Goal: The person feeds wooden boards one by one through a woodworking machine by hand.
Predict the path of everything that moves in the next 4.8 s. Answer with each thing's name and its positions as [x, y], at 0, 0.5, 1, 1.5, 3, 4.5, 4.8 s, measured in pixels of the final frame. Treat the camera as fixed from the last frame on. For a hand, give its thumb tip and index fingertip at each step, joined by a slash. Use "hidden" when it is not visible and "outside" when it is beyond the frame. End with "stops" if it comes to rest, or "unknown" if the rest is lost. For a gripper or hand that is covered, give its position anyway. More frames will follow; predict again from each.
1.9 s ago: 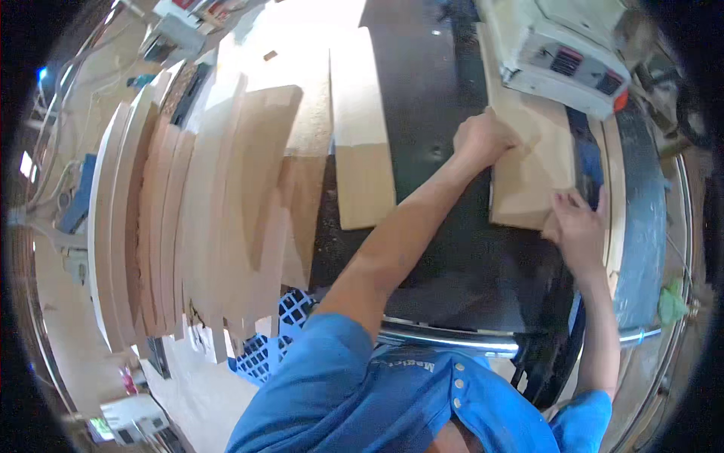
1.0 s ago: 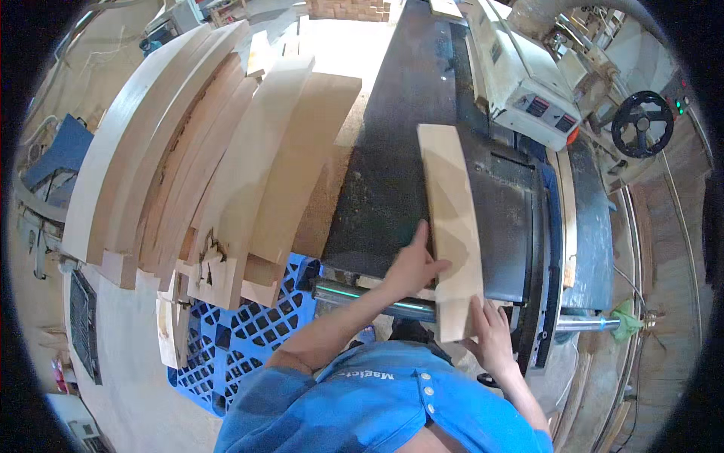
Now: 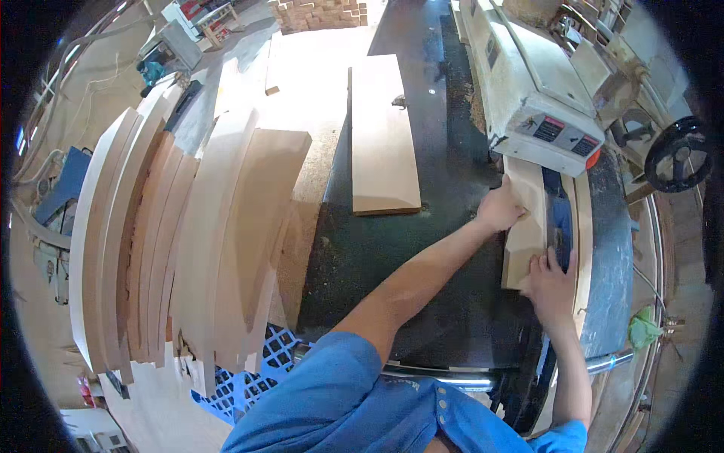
wide pale wooden board: [503, 163] [503, 163] [503, 163] [503, 163] [503, 163] [515, 292] [523, 243]
narrow pale wooden board: [526, 215] [533, 179] stops
wooden board with dark knot: [382, 134] [393, 121] [466, 289] [569, 339] [514, 231] hidden hidden
left hand: [523, 211]/[502, 172] [391, 161]/[357, 143] [425, 289]/[438, 260] [472, 383]/[475, 348] [509, 243]/[487, 238] [491, 305]/[474, 266] [505, 251]/[500, 226]
right hand: [527, 290]/[537, 256] [410, 187]/[433, 171] [512, 397]/[499, 382] [587, 422]/[626, 400] [518, 312]/[513, 299] [511, 357]/[513, 335] [524, 300]/[527, 283]

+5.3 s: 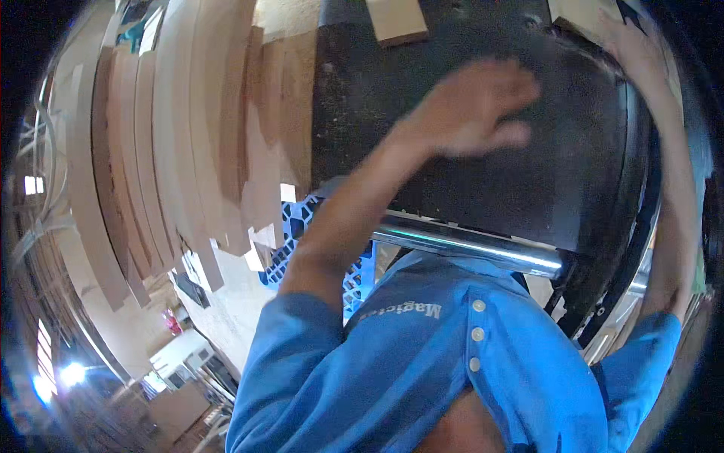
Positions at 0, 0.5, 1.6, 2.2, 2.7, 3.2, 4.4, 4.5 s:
wide pale wooden board: [579, 16] hidden hidden hidden hidden hidden outside [467, 29]
narrow pale wooden board: [396, 20] outside [621, 76] [616, 11] hidden hidden hidden hidden
wooden board with dark knot: hidden hidden outside outside [530, 162] [608, 145] outside outside
left hand: [522, 138]/[536, 90] [382, 230]/[382, 203] [604, 79]/[586, 32] [416, 21]/outside [511, 229]/[487, 155] [592, 204]/[570, 134] [468, 59]/[419, 25] [497, 106]/[449, 61]
right hand: [587, 55]/[583, 19] [403, 37]/outside [622, 162]/[620, 147] [531, 125]/[527, 74] [500, 299]/[513, 271] [581, 283]/[592, 257] [469, 127]/[491, 54] [489, 169]/[524, 102]

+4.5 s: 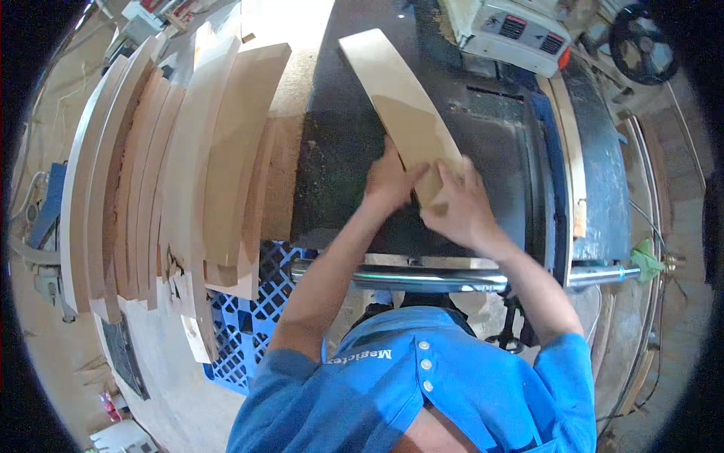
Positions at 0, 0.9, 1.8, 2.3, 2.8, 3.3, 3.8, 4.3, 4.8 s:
wide pale wooden board: [405, 111] [512, 126] [493, 60] stops
narrow pale wooden board: hidden hidden [367, 63] [484, 166] [519, 120] [510, 79] hidden hidden hidden
wooden board with dark knot: [493, 63] [493, 63] [493, 63] [493, 63] [493, 63] [493, 63] [408, 84] [521, 154] [513, 106]
left hand: [425, 166]/[390, 142] [500, 157]/[472, 127] [397, 112]/[374, 103] [491, 226]/[472, 183] [528, 151]/[506, 116] [470, 90]/[461, 76] [431, 140]/[403, 118] [515, 218]/[498, 180] [502, 115]/[490, 93]
right hand: [425, 214]/[444, 160] [524, 203]/[522, 188] [395, 167]/[401, 122] [483, 292]/[484, 262] [530, 196]/[529, 191] [516, 108]/[514, 94] [443, 187]/[444, 142] [524, 261]/[523, 246] [523, 154]/[520, 150]

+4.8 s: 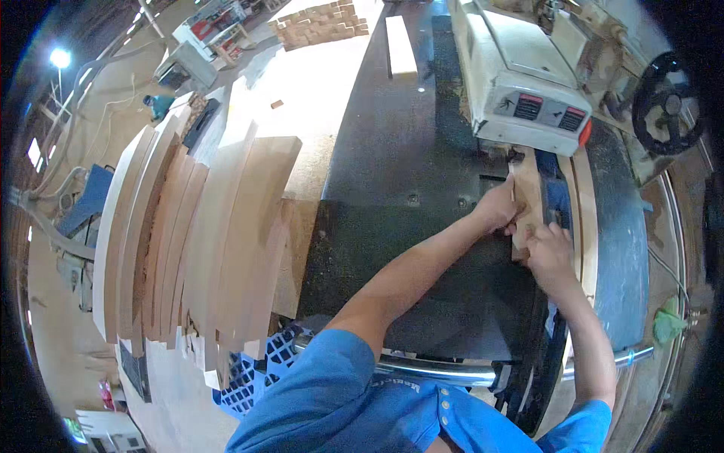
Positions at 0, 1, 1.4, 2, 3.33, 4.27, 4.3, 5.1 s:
wide pale wooden board: [400, 45] [483, 294] [526, 245] [524, 174] hidden hidden hidden [131, 283]
left hand: [519, 202]/[509, 175] [488, 323]/[471, 275] [525, 261]/[511, 217] [492, 203]/[483, 182] [346, 290]/[343, 280] [336, 281]/[337, 272] [333, 280]/[334, 271] [343, 282]/[344, 275]
right hand: [533, 247]/[532, 241] [478, 396]/[485, 370] [520, 347]/[525, 325] [535, 216]/[537, 199] [397, 307]/[415, 306] outside outside [276, 415]/[241, 404]

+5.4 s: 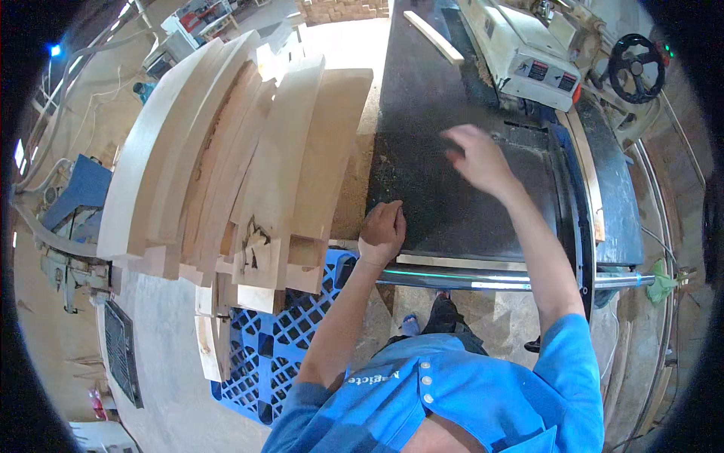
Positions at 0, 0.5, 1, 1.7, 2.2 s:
wide pale wooden board: [434, 37] [460, 142] [550, 178] [545, 131] hidden
left hand: [399, 211]/[399, 203] [409, 209]/[405, 197] [551, 230]/[533, 199] [534, 189]/[537, 168] [391, 308]/[382, 292]
right hand: [450, 152]/[446, 134] [499, 212]/[494, 184] [550, 279]/[551, 259] [551, 192]/[556, 163] [565, 207]/[573, 183]

